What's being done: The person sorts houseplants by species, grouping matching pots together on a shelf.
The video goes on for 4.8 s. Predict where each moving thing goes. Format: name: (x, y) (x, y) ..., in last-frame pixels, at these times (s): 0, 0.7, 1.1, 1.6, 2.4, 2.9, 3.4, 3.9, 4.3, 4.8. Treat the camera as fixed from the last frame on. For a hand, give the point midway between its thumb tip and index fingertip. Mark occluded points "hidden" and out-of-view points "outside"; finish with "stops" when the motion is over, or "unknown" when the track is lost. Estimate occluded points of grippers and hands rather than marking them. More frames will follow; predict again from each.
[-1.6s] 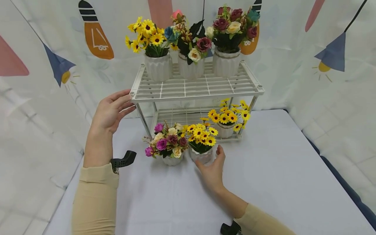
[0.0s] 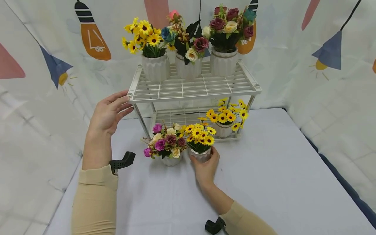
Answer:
white pot of yellow daisies: (200, 144) (202, 141) (203, 130) (200, 122) stops
right hand: (195, 152) (197, 149) (199, 138) (195, 129) (196, 129) (191, 144) (171, 155) (163, 153) stops

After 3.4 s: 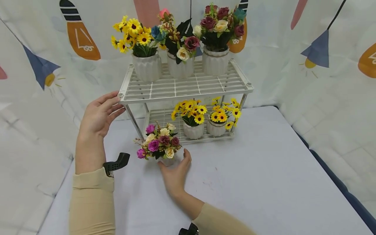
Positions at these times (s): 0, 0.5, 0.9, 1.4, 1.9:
white pot of purple and cream roses: (162, 146) (162, 146) (162, 145) (164, 143) (166, 130)
right hand: (165, 156) (157, 154) (157, 153) (156, 151) (160, 138)

